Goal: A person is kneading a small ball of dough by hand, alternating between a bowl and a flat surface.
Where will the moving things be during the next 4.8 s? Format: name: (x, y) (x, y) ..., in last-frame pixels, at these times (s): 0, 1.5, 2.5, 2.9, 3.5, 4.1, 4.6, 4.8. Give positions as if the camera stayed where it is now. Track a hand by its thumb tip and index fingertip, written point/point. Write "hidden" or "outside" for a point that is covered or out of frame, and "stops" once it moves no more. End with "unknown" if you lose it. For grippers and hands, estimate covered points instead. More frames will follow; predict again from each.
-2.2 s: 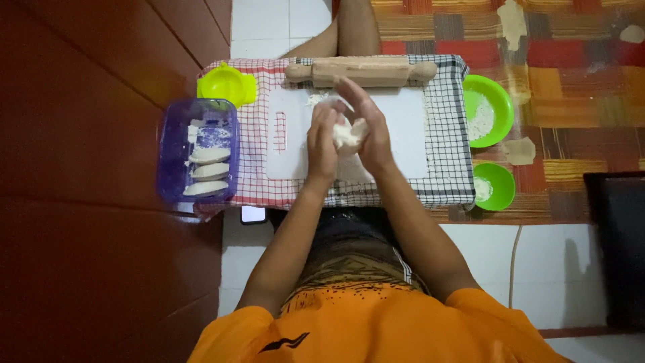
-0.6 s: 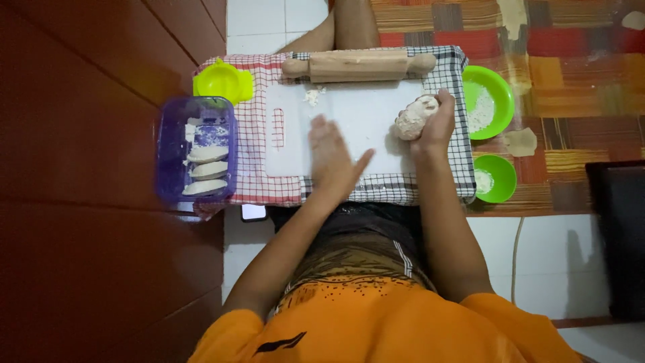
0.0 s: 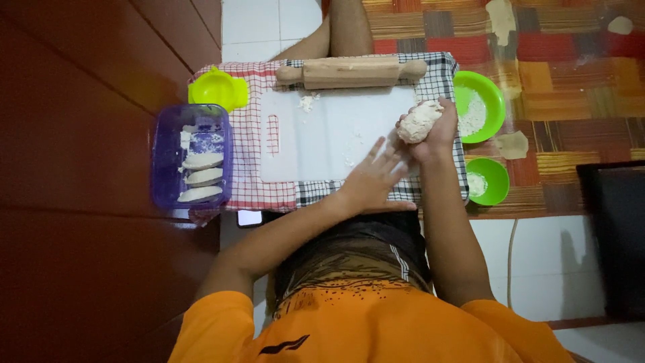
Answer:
white dough ball: (419, 122) (416, 126) (416, 125) (413, 127) (380, 127) (337, 122) (336, 133) (343, 135)
left hand: (417, 213)/(405, 165) (349, 177)/(370, 144) (380, 166)/(379, 124) (366, 146)/(342, 115) (338, 120)/(333, 138) (318, 122)/(328, 125) (313, 112)/(330, 132) (323, 110)/(337, 132)
right hand: (447, 97)/(427, 106) (441, 97)/(423, 109) (441, 98)/(421, 110) (439, 99)/(419, 112) (409, 83)/(389, 114) (359, 92)/(342, 93) (360, 92)/(344, 126) (363, 92)/(346, 115)

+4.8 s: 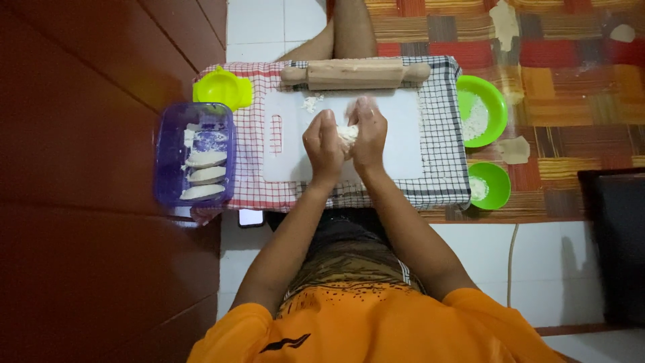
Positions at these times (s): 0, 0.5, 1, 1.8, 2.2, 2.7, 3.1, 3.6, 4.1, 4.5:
white dough ball: (347, 137) (336, 135) (334, 135) (338, 130) (345, 141) (344, 137) (348, 136) (331, 137) (339, 149) (348, 150)
left hand: (328, 112)/(341, 134) (311, 99)/(322, 81) (303, 104)/(331, 107) (315, 117)/(330, 121) (333, 122)/(335, 145) (337, 99)/(319, 70) (335, 100)/(334, 93) (304, 123)/(328, 122) (326, 124)/(334, 143) (339, 123)/(348, 80)
right hand: (367, 95)/(350, 118) (348, 112)/(315, 106) (352, 98)/(333, 130) (368, 100)/(341, 122) (368, 98)/(345, 120) (356, 110)/(328, 122) (367, 103)/(344, 133) (354, 112)/(333, 109) (369, 101)/(347, 139) (351, 110)/(319, 121)

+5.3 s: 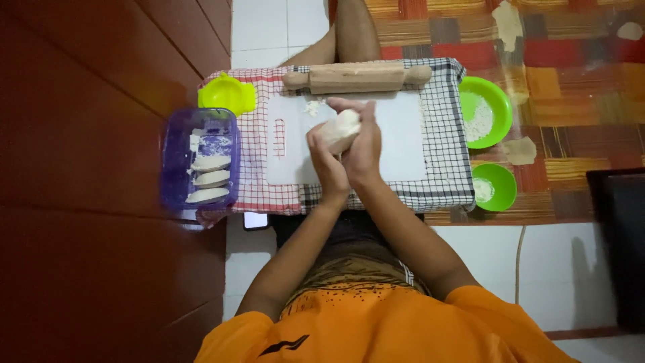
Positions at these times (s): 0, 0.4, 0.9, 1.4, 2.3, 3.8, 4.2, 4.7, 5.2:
white dough ball: (340, 131) (335, 140) (346, 146) (342, 149) (352, 146) (334, 136) (335, 145) (341, 149) (342, 142)
left hand: (315, 130)/(331, 118) (312, 128)/(331, 125) (326, 124)/(334, 151) (318, 130)/(337, 144) (326, 124)/(329, 95) (315, 132)/(322, 127) (305, 125)/(333, 134) (321, 125)/(336, 141) (325, 104)/(317, 80)
right hand: (372, 98)/(340, 104) (352, 114)/(333, 127) (362, 108)/(346, 141) (372, 112)/(345, 138) (365, 112)/(336, 97) (358, 106)/(335, 118) (366, 112)/(342, 134) (363, 110)/(347, 126) (360, 116)/(327, 115)

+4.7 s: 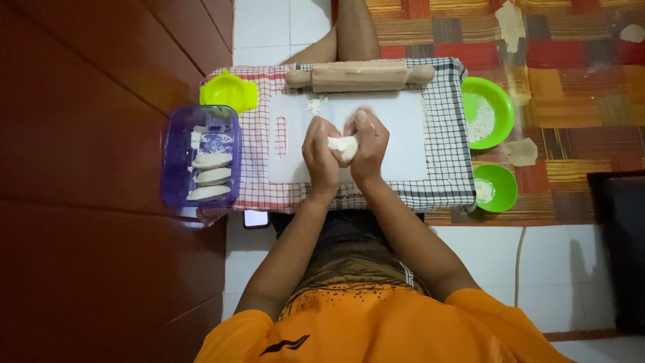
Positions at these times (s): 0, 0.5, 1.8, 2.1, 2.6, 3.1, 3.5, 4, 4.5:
white dough ball: (343, 148) (344, 141) (334, 134) (336, 140) (340, 140) (342, 147) (343, 149) (343, 153) (337, 157)
left hand: (323, 124)/(338, 140) (327, 102)/(319, 79) (315, 122)/(332, 120) (312, 125)/(331, 134) (317, 122)/(331, 134) (312, 128)/(334, 144) (301, 122)/(326, 139) (326, 106)/(336, 101) (327, 100)/(328, 100)
right hand: (365, 109)/(349, 125) (362, 115)/(330, 114) (350, 112)/(333, 112) (360, 110)/(336, 132) (364, 111)/(344, 120) (366, 117)/(344, 138) (369, 117)/(350, 137) (349, 122)/(336, 141) (345, 121)/(337, 144)

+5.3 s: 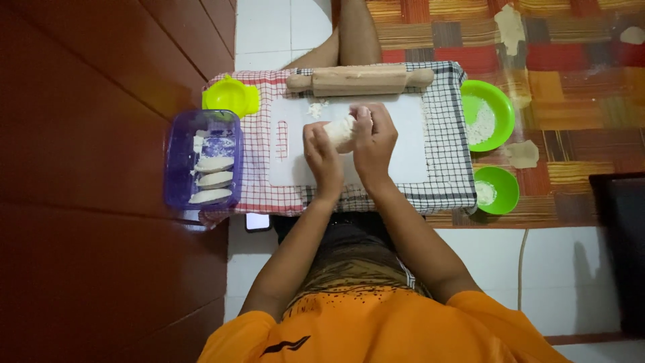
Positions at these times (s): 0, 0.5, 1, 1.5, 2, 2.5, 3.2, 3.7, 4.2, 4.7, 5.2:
white dough ball: (341, 133) (345, 143) (349, 150) (349, 150) (352, 144) (339, 133) (348, 145) (355, 142) (357, 142) (345, 128) (344, 148)
left hand: (317, 127)/(335, 128) (323, 123)/(332, 144) (333, 123)/(336, 97) (347, 121)/(366, 115) (325, 109)/(344, 104) (316, 129)/(325, 122) (333, 126)/(342, 141) (346, 106)/(331, 85) (342, 115)/(355, 122) (324, 129)/(330, 121) (319, 127)/(342, 138)
right hand: (361, 109)/(349, 110) (369, 106)/(351, 137) (363, 111)/(336, 88) (370, 120)/(346, 140) (385, 106)/(359, 128) (362, 113)/(344, 110) (367, 108)/(352, 123) (370, 116)/(338, 105) (384, 109)/(354, 111) (366, 109)/(352, 114) (366, 112)/(349, 139)

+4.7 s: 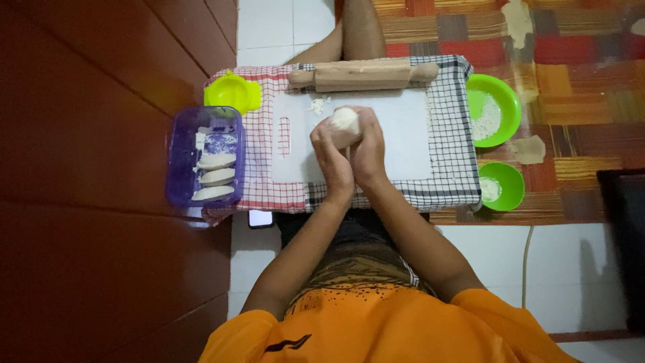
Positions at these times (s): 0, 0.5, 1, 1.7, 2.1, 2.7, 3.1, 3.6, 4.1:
white dough ball: (345, 126) (343, 146) (351, 144) (347, 153) (347, 128) (365, 148) (357, 144) (352, 140) (404, 121)
left hand: (323, 127)/(330, 119) (318, 125)/(341, 136) (335, 118)/(349, 115) (337, 119)/(352, 125) (319, 119)/(338, 115) (355, 122)/(365, 132) (346, 113)/(367, 108) (344, 115)/(358, 111) (309, 124)/(311, 132)
right hand: (366, 107)/(352, 112) (366, 110)/(349, 137) (357, 114)/(345, 88) (364, 114)/(346, 141) (371, 106)/(350, 110) (368, 115)/(348, 97) (359, 119)/(339, 125) (363, 115)/(350, 131) (426, 96)/(407, 102)

